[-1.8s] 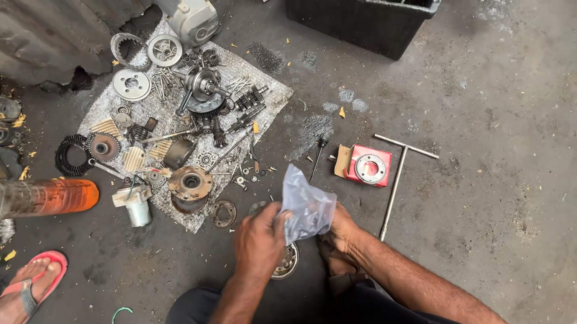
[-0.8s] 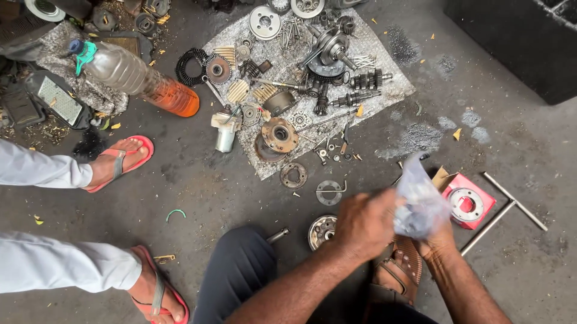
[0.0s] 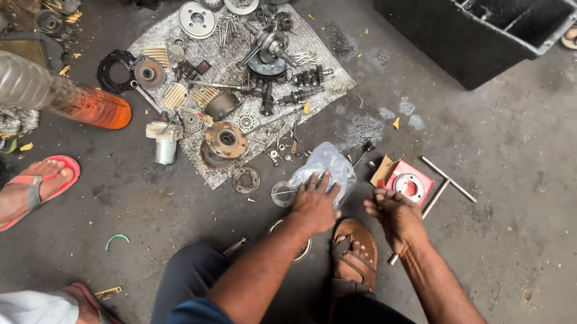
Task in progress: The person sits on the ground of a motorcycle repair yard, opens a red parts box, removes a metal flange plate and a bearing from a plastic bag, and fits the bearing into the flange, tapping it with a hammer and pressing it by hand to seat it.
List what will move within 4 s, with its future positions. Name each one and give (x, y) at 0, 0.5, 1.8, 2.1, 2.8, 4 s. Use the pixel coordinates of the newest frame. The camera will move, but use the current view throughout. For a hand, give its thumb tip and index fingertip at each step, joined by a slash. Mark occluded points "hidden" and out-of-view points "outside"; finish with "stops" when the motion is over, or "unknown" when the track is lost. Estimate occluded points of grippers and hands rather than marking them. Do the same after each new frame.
red cardboard parts box: (405, 183) (405, 183) (405, 183) (405, 183) (405, 183) (397, 201)
round silver flange plate: (408, 188) (408, 188) (407, 184) (411, 184) (403, 194) (317, 257)
left hand: (338, 207)/(338, 173) (340, 218)/(332, 199) unknown
right hand: (382, 197)/(376, 191) (332, 184)/(327, 178) (394, 201)/(412, 163) (400, 201)/(420, 166) (436, 186)/(399, 169) (395, 215)/(436, 169)

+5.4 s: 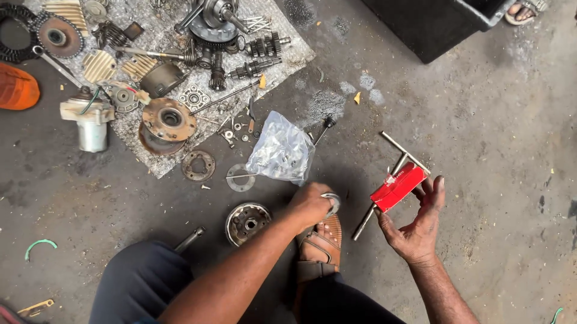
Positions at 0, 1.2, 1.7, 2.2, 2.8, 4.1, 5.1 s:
red cardboard parts box: (398, 187) (354, 196) (346, 193) (339, 191) (323, 190) (363, 162) (367, 152)
round silver flange plate: (330, 204) hidden (327, 219) stops
left hand: (331, 202)/(334, 202) (337, 204)/(348, 185) (322, 213)/(319, 202) (309, 175)/(312, 176) (302, 167)/(319, 175) (293, 196)/(302, 189) (314, 188)/(310, 185)
right hand: (379, 211)/(441, 179) (357, 225)/(371, 173) (351, 226)/(366, 168) (353, 230)/(345, 162) (340, 219)/(320, 162) (342, 193)/(368, 161) (338, 176)/(341, 169)

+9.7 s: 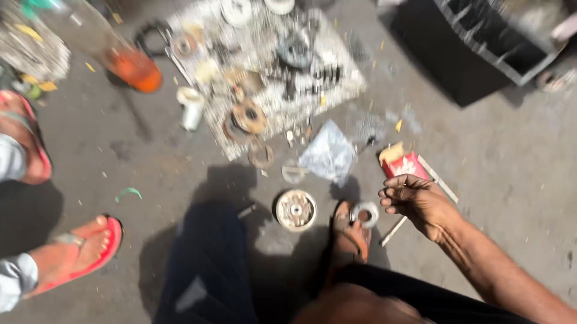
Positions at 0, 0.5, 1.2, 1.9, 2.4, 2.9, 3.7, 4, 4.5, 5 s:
round silver flange plate: (364, 215) (364, 215) (364, 215) (364, 215) (364, 215) (364, 215) (364, 215) (367, 239) (347, 232) (363, 242)
right hand: (392, 189)/(389, 186) (418, 200)/(414, 192) (367, 224)/(363, 222) (368, 226)/(364, 225) (369, 210)/(368, 207) (367, 215)/(366, 213) (387, 218)/(382, 213) (397, 233)/(388, 230) (395, 235)/(386, 231) (379, 239)/(372, 234)

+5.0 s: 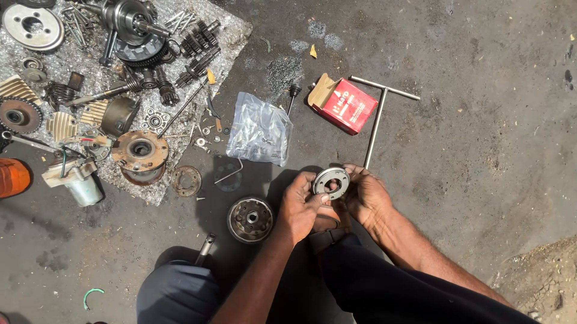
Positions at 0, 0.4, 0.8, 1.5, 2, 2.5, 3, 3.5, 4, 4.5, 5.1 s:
round silver flange plate: (331, 184) (322, 199) (314, 205) (310, 203) (310, 204) (309, 204) (308, 202) (335, 183) (328, 178) (319, 211) (327, 217)
left hand: (328, 193)/(325, 182) (318, 212)/(309, 195) (310, 217)/(302, 195) (314, 214)/(304, 204) (313, 217)/(303, 197) (313, 215)/(302, 202) (314, 216)/(302, 198) (317, 201)/(323, 174) (319, 196)/(320, 174) (317, 209)/(313, 208) (321, 193)/(324, 179)
right hand: (350, 171)/(341, 166) (337, 169)/(332, 167) (328, 177)/(323, 171) (331, 200)/(325, 195) (328, 204)/(323, 200) (323, 205)/(321, 197) (337, 199)/(331, 193) (347, 172)/(332, 171) (335, 180)/(325, 171) (350, 180)/(340, 169) (340, 186)/(329, 173)

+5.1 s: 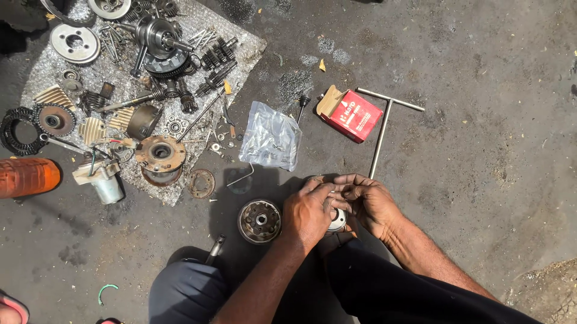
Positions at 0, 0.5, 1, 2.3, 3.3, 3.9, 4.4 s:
round silver flange plate: (334, 219) (334, 219) (334, 219) (334, 219) (325, 219) (323, 222) (323, 231)
left hand: (329, 199)/(332, 185) (334, 210)/(334, 193) (317, 198)/(318, 195) (328, 198)/(328, 195) (323, 221)/(311, 211) (329, 237)/(321, 228) (328, 236)/(320, 226)
right hand: (347, 193)/(337, 180) (340, 201)/(336, 189) (347, 190)/(339, 186) (335, 204)/(338, 204) (348, 211)/(345, 209) (341, 230)/(338, 228) (341, 223)/(337, 222)

